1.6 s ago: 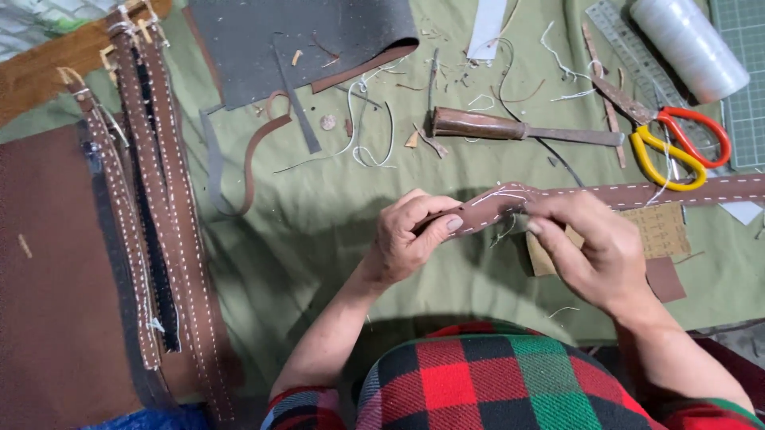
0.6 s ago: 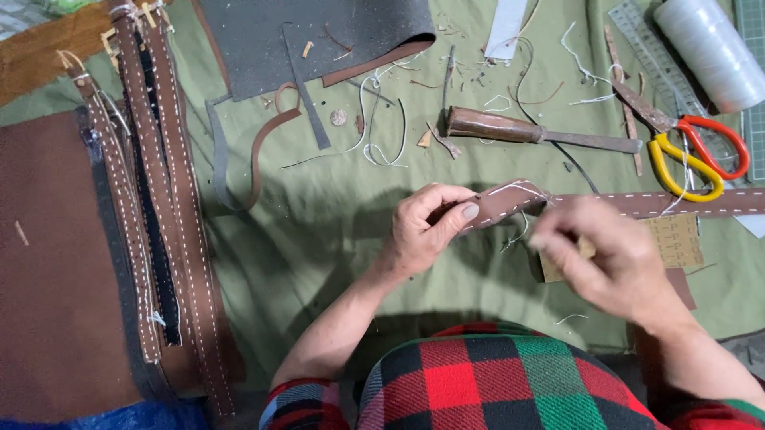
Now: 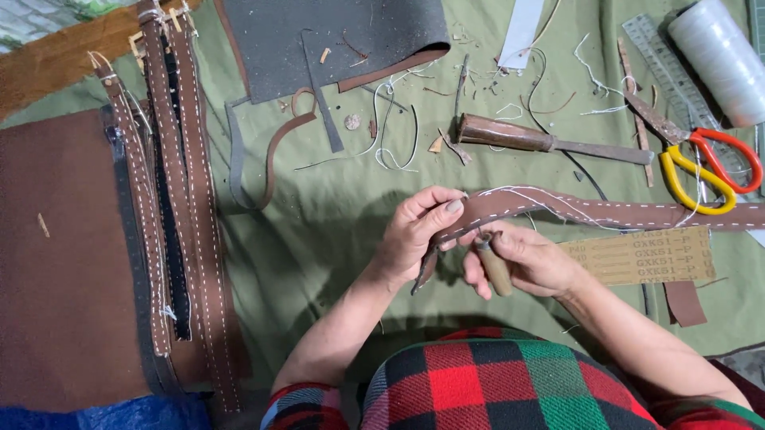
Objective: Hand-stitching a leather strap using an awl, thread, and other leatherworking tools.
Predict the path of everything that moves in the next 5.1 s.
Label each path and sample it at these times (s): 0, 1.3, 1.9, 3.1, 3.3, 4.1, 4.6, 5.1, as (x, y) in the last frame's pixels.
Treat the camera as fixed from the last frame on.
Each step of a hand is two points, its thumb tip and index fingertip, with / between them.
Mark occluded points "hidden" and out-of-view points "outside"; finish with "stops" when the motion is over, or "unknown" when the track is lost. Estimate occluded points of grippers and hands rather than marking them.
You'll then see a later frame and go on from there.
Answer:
brown stitched leather strap: (580, 211) (585, 211) (584, 212) (621, 216) (645, 217) (511, 221) (567, 227) (644, 220)
wooden-handled awl: (491, 260) (523, 234) (516, 237) (460, 252) stops
white stitching thread: (526, 195) (531, 199) (530, 198) (493, 201) (496, 197) (485, 210) (473, 208) (477, 200)
left hand: (458, 205)/(464, 200) (471, 218)/(472, 212) (469, 223)/(470, 218) (472, 216)/(475, 211) (472, 215)/(474, 211) (473, 216)/(473, 218) (470, 216)/(468, 217) (466, 215)/(468, 207)
right hand: (497, 238)/(465, 245) (489, 236)/(499, 228) (482, 243)/(489, 225) (505, 199)/(493, 188) (514, 193)/(501, 187) (489, 210)/(493, 212) (459, 204)/(466, 211) (498, 208)/(495, 211)

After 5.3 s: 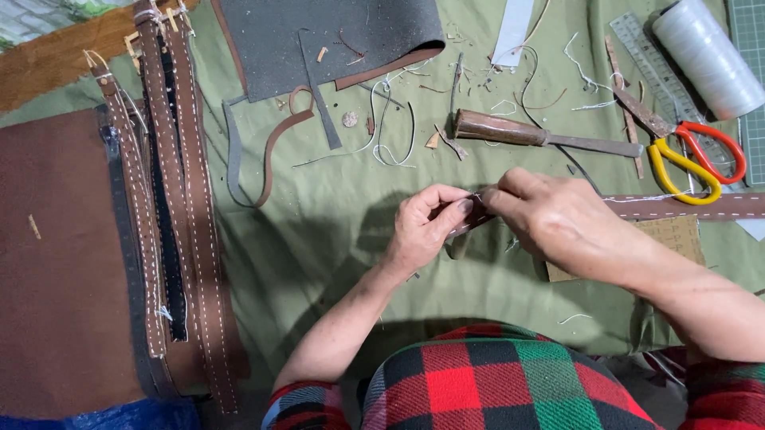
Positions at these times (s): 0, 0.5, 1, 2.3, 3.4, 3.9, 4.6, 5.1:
brown stitched leather strap: (622, 207) (664, 208) (551, 218) (576, 208) stops
wooden-handled awl: (457, 245) (459, 250) (464, 250) (494, 261) (498, 252) (495, 246) (492, 254) (498, 264)
white stitching thread: (478, 196) (469, 191) (460, 187) (523, 205) stops
left hand: (467, 205)/(470, 198) (475, 222)/(474, 219) (468, 204)/(469, 212) (465, 200)/(471, 205) (472, 227)/(475, 214) (471, 226)/(474, 209) (466, 223)/(470, 206) (464, 223)/(470, 206)
right hand: (504, 212)/(492, 208) (474, 207)/(472, 203) (464, 188)/(474, 185) (500, 248)/(484, 279) (502, 252)/(494, 262) (487, 257)/(487, 244) (500, 239)/(474, 257) (492, 260)/(482, 257)

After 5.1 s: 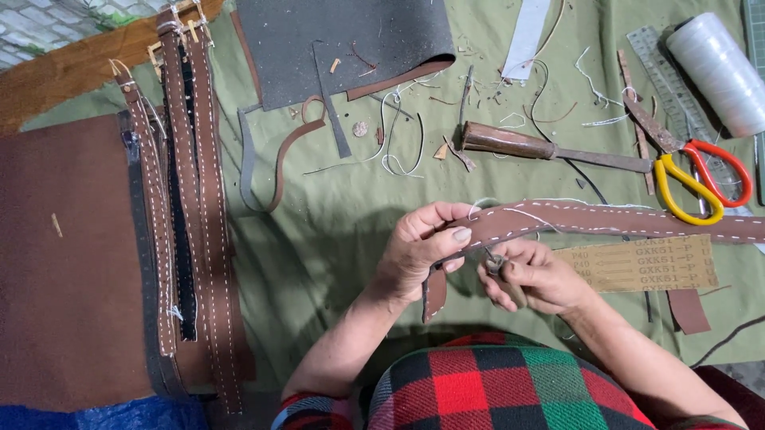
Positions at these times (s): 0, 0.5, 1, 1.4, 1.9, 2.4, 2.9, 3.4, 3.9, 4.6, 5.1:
brown stitched leather strap: (580, 219) (579, 220) (581, 218) (581, 217) (581, 216) (583, 216) (579, 213) (575, 210) (622, 224) (522, 233) (594, 215)
wooden-handled awl: (502, 275) (503, 264) (497, 239) (494, 259) (502, 261) (498, 239) (494, 236) (519, 252) (531, 220) (591, 221) (503, 225)
white stitching thread: (524, 213) (523, 215) (521, 201) (521, 203) (518, 196) (517, 188) (514, 187) (510, 181) (492, 217) (511, 216) (466, 230)
left hand: (467, 234)/(473, 216) (467, 235)/(474, 219) (465, 217)/(475, 201) (456, 216)/(468, 199) (457, 210)/(472, 193) (456, 205)/(466, 203) (454, 206)/(460, 204) (435, 191)/(445, 183) (458, 248)/(473, 229) (424, 220)/(437, 223) (447, 223)/(450, 232)
right hand: (495, 271)/(486, 267) (507, 269)/(489, 264) (485, 253)/(497, 230) (497, 263)/(485, 252) (507, 245)/(484, 250) (491, 246)/(493, 223) (484, 248)/(487, 230) (499, 259)/(498, 256) (513, 239)/(499, 200) (541, 225)/(557, 207) (485, 237)/(478, 219)

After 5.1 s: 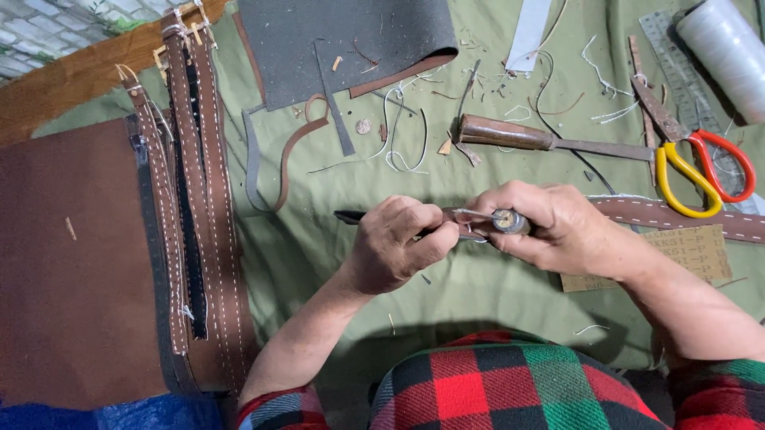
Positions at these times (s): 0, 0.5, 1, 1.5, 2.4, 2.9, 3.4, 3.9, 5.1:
brown stitched leather strap: (600, 209) (596, 209) (596, 211) (620, 214) (613, 213) (594, 209) (595, 210) (534, 242) (627, 153)
wooden-handled awl: (507, 221) (507, 228) (518, 226) (542, 195) (535, 207) (510, 235) (511, 225) (574, 189) hidden
white stitching thread: (470, 227) (465, 236) (473, 235) (510, 241) (497, 241) (467, 237) (470, 232) (506, 218) (537, 190)
left hand: (449, 220)/(453, 229) (451, 218)/(454, 233) (451, 223)/(455, 235) (464, 225)/(462, 241) (461, 227)/(469, 243) (456, 217)/(459, 227) (461, 223)/(460, 231) (435, 211)/(442, 226) (517, 164)/(518, 154)
right hand: (489, 233)/(482, 216) (478, 237)/(476, 224) (479, 242)/(492, 234) (496, 213)/(508, 200) (491, 218)/(504, 212) (485, 244)/(495, 238) (483, 232)/(492, 231) (542, 216)/(532, 200) (740, 163)/(756, 138)

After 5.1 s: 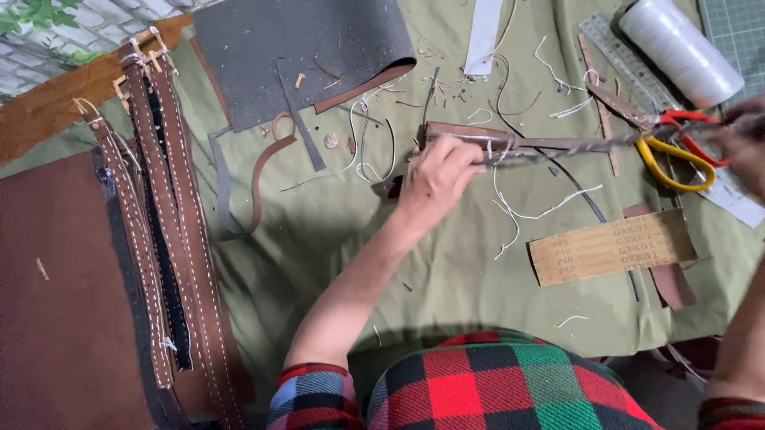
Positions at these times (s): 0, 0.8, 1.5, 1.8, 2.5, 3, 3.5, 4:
brown stitched leather strap: (586, 147) (567, 168) (562, 169) (557, 169) (556, 172) (593, 160) (549, 172) (559, 169)
wooden-handled awl: hidden (501, 214) (500, 216) (500, 214) (494, 208) (513, 167) hidden hidden
white stitching thread: (502, 191) (497, 162) (492, 167) (492, 167) (491, 169) (488, 176) (534, 110) (569, 144)
left hand: (481, 167)/(480, 158) (455, 183)/(458, 180) (454, 182)/(455, 183) (454, 181)/(455, 184) (454, 184)/(455, 184) stops
right hand: (692, 147)/(704, 122) (497, 215)/(485, 195) (496, 214)/(483, 206) (496, 214)/(484, 207) (488, 207)/(478, 205) (506, 170)/(495, 164) (618, 55)/(613, 38) (687, 87)/(694, 64)

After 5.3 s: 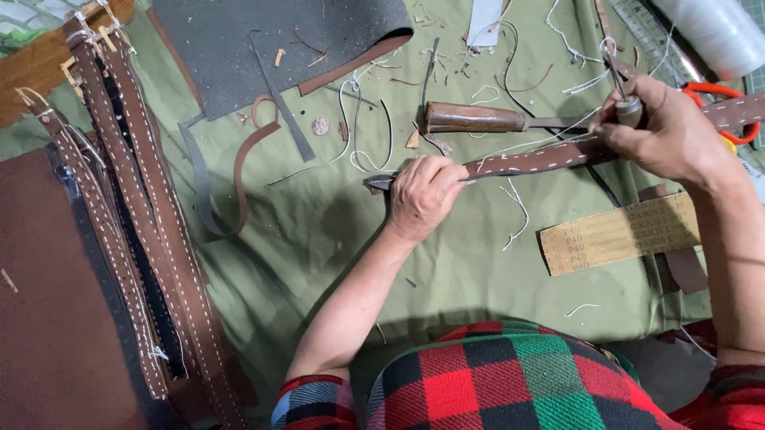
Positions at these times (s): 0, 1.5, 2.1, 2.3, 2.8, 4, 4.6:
brown stitched leather strap: (574, 153) (588, 137) (591, 141) (591, 141) (587, 140) (572, 130) (572, 130)
wooden-handled awl: (628, 107) (533, 171) (641, 173) (659, 158) (516, 154) (495, 201) (493, 201)
white stitching thread: (574, 129) (575, 129) (559, 174) (554, 170) (562, 133) (536, 167) (535, 167)
left hand: (466, 176)/(462, 173) (460, 166)/(455, 158) (464, 166)/(452, 164) (465, 166)/(453, 164) (463, 171)/(457, 164) (451, 171)/(450, 162) (451, 174)/(451, 165)
right hand: (600, 130)/(609, 118) (502, 187)/(506, 165) (612, 192)/(619, 174) (626, 159)/(639, 137) (498, 162)/(501, 147) (484, 200)/(474, 178) (483, 201)/(473, 181)

